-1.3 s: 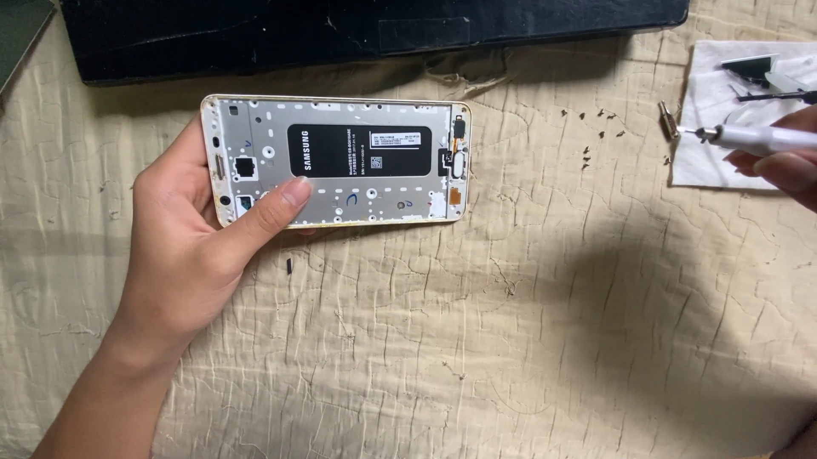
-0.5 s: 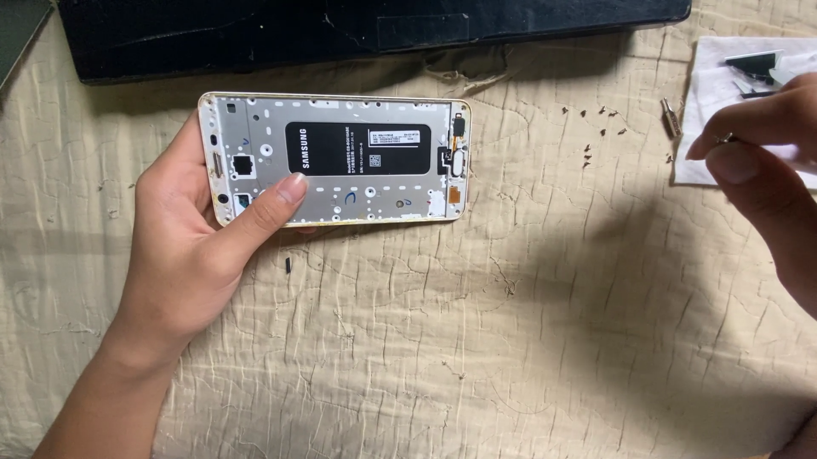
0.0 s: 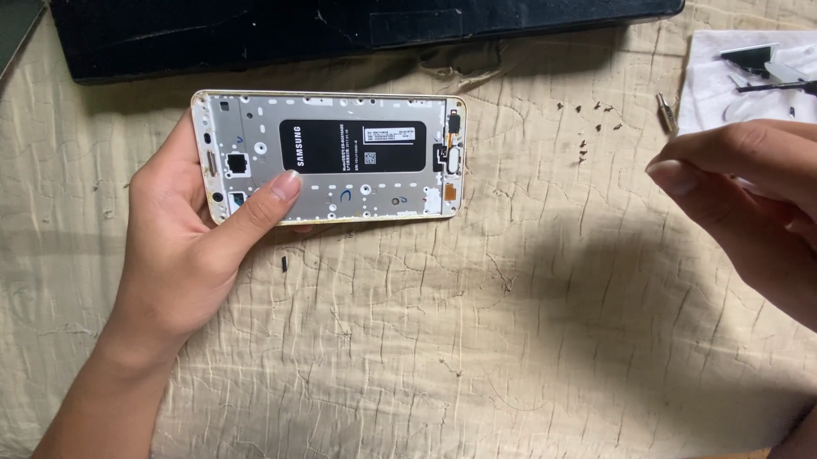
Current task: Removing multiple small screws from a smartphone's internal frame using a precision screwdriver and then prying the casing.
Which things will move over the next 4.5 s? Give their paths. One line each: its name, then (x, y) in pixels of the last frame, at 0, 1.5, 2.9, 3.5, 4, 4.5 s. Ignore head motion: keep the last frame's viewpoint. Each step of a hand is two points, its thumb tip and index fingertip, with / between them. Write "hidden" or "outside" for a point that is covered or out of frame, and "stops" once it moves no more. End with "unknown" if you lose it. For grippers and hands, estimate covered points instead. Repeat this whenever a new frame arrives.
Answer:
pink Samsung smartphone with exposed frame: (328, 157) (349, 234) (442, 264) (447, 228) (430, 258) (440, 245)
white precision screwdriver: hidden (730, 141) (561, 308) (713, 213) (705, 242) (556, 282)
left hand: (295, 175)/(283, 128) (297, 267)/(283, 223) (342, 337)/(369, 222) (364, 289)/(360, 214) (333, 283)/(348, 224) (341, 268)/(345, 192)
right hand: (663, 175)/(662, 180) (673, 142)/(679, 118) (513, 281)/(490, 238) (811, 112)/(622, 169) (779, 204)/(707, 226) (511, 330)/(518, 205)

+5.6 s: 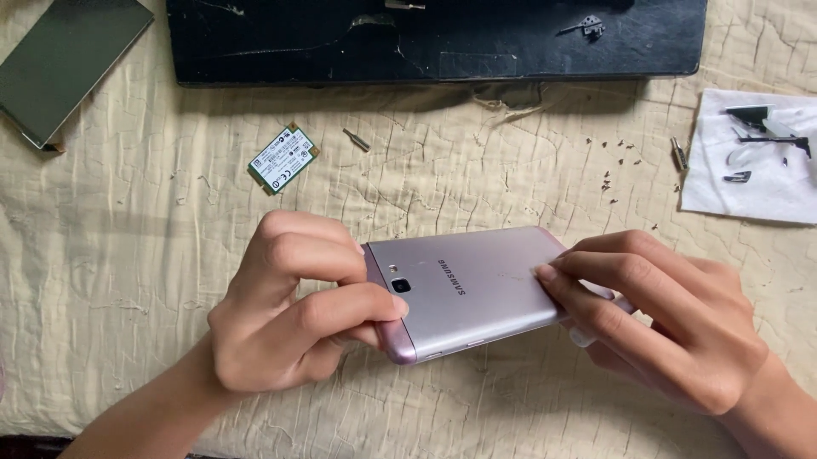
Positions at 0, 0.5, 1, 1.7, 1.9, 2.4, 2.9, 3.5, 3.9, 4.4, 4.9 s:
pink Samsung smartphone with exposed frame: (470, 291) (467, 292) (460, 295) (422, 359) (318, 393) outside (382, 453) outside outside outside outside
white precision screwdriver: (597, 323) (592, 325) (575, 346) (492, 388) (532, 389) (569, 437) (591, 447) outside outside outside outside
left hand: (386, 320)/(397, 299) (372, 322)/(380, 286) (363, 315)/(375, 288) outside/(378, 239) outside/(413, 278) outside/(470, 386) outside/(477, 394) outside/(472, 409) outside/(486, 434) outside/(487, 416) outside/(485, 405)
right hand: (577, 298)/(552, 270) (573, 297)/(547, 271) (554, 323)/(541, 280) (453, 376)/(476, 313) (458, 396)/(460, 350) (477, 442)/(494, 394) outside/(483, 427) (479, 422)/(475, 426) (467, 436)/(500, 453) (405, 455)/(491, 451) outside/(491, 445)

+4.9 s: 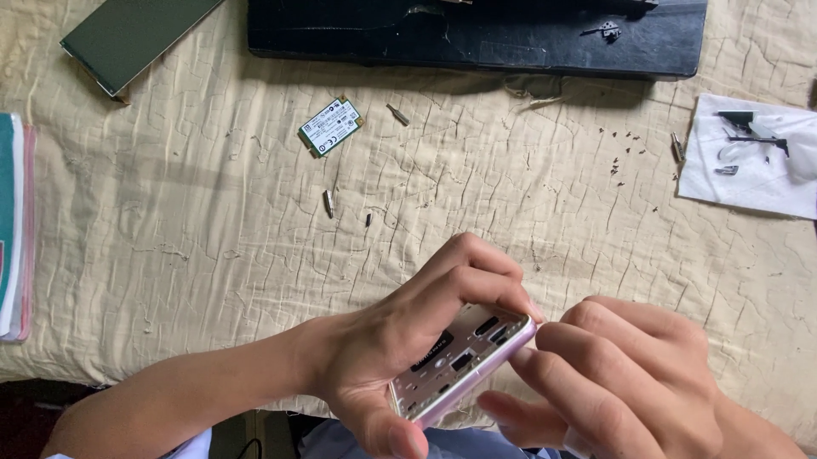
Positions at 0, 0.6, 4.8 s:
white precision screwdriver: (577, 446) (576, 427) hidden
left hand: (407, 446)/(528, 311) outside/(539, 321) (449, 442)/(517, 294)
right hand: (483, 389)/(527, 355) outside/(582, 445) unknown

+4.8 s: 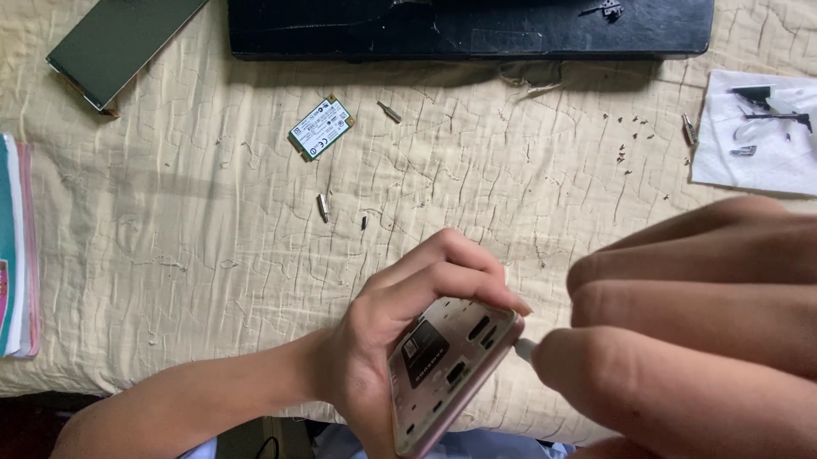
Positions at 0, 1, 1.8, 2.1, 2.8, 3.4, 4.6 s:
pink Samsung smartphone with exposed frame: (444, 366) hidden hidden (373, 260) (359, 272) (428, 300) (477, 337)
white precision screwdriver: hidden hidden hidden (661, 186) (564, 269) (582, 304) (507, 369)

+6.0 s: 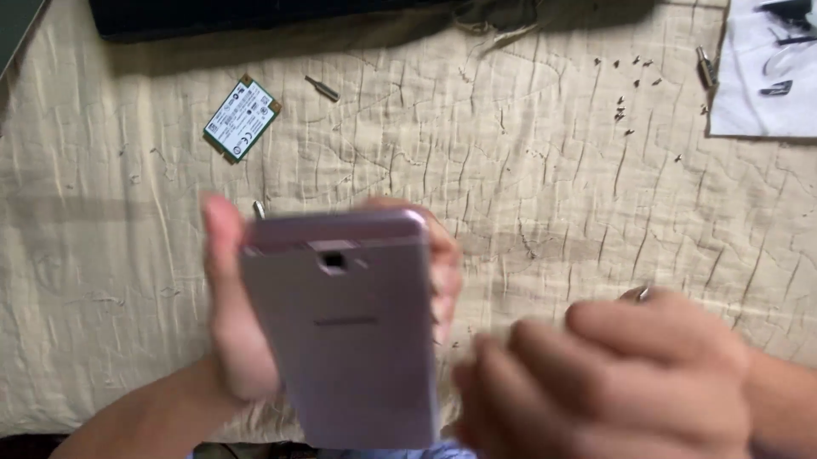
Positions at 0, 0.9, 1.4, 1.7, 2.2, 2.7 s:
pink Samsung smartphone with exposed frame: (347, 331) (309, 226) (336, 221) (316, 231) (351, 253) (445, 291)
white precision screwdriver: (641, 297) (513, 386) (513, 414) (540, 406) (557, 262) (572, 275)
left hand: (203, 200)/(404, 207) (148, 126)/(331, 108) (204, 160)/(312, 109) (259, 251)/(319, 137) (318, 405)/(326, 110) (407, 458)/(434, 200)
right hand: (460, 363)/(464, 384) (410, 363)/(394, 348) (450, 340)/(459, 294) (429, 376)/(436, 318) (445, 295)/(448, 252) (461, 344)/(473, 265)

